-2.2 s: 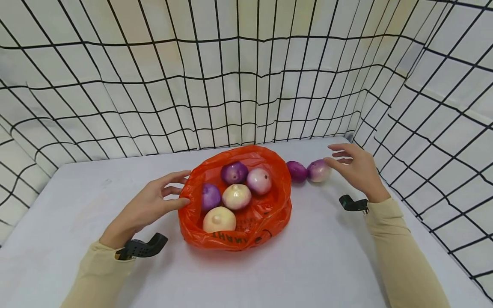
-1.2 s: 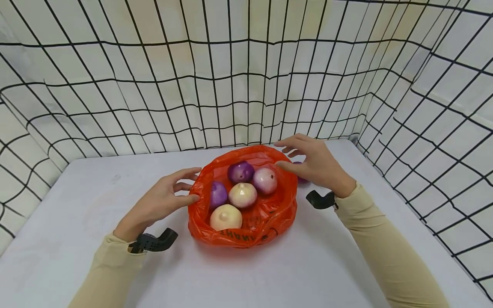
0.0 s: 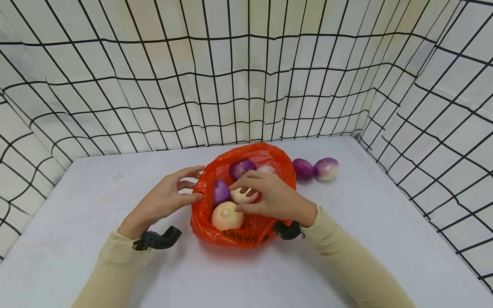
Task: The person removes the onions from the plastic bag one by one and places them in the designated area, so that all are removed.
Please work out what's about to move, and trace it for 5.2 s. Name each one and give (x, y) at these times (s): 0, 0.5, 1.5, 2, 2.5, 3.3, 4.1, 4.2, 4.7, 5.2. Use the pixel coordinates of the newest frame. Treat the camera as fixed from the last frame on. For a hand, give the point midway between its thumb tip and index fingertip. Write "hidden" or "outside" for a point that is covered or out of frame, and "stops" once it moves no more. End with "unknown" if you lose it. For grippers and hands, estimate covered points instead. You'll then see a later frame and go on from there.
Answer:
large cream-white onion: (227, 216) (227, 216) (227, 217) (227, 217) (226, 216) (229, 210) (230, 204) (231, 203) (236, 193) (242, 185)
right hand: (225, 201) (220, 209) (219, 218) (220, 217) (221, 216) (223, 208) (227, 203) (226, 202) (233, 193) (239, 185)

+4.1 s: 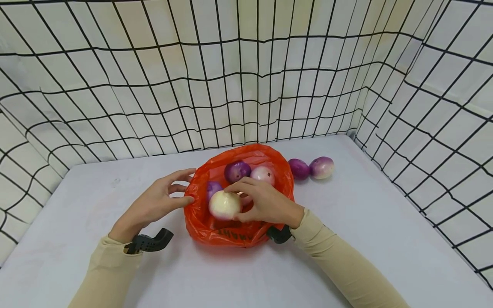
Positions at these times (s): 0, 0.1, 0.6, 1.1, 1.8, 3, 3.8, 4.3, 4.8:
large cream-white onion: (225, 205) (225, 204) (230, 194) (236, 186) (250, 175) (294, 164) (310, 172) (311, 179) (309, 182)
right hand: (221, 205) (221, 204) (227, 194) (233, 186) (246, 177) (292, 166) (307, 175) (307, 181) (306, 184)

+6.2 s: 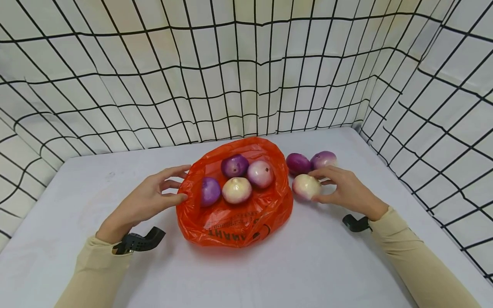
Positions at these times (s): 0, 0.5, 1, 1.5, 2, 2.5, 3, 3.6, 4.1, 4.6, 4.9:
right hand: (301, 188) (305, 185) (303, 181) (289, 169) (257, 162) (229, 169) (218, 177) (222, 186) (223, 191) stops

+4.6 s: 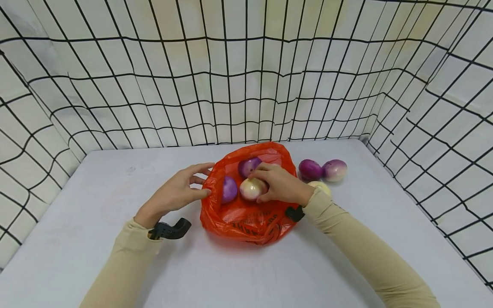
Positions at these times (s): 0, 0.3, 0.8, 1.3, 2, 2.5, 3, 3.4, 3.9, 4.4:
white onion with purple patch: (253, 189) (252, 189) (251, 187) (253, 183) (272, 174) (291, 172) (310, 168) (321, 168) (334, 170) (341, 173)
right hand: (243, 190) (243, 191) (243, 190) (248, 186) (268, 178) (288, 176) (308, 174) (320, 174) (330, 175) (336, 178)

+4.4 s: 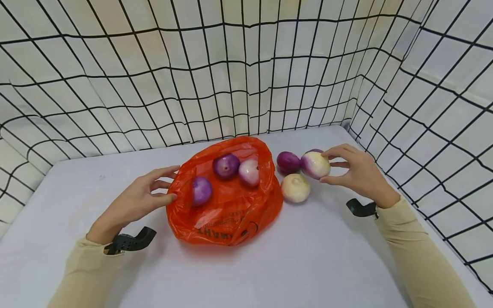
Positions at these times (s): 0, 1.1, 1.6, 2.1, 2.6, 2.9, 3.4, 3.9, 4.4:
white onion with purple patch: (315, 165) (321, 178) (324, 182) (324, 183) (324, 185) stops
right hand: (311, 171) (313, 179) (315, 182) (315, 182) (314, 182) (315, 177) (311, 169) (292, 163) (271, 157)

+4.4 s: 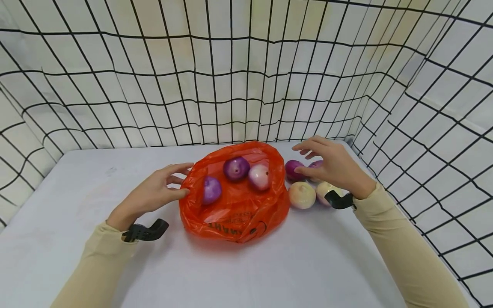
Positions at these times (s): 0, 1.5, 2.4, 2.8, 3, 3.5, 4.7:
right hand: (287, 162) (227, 162) (244, 174) (243, 178) (243, 179) (244, 178) (241, 180)

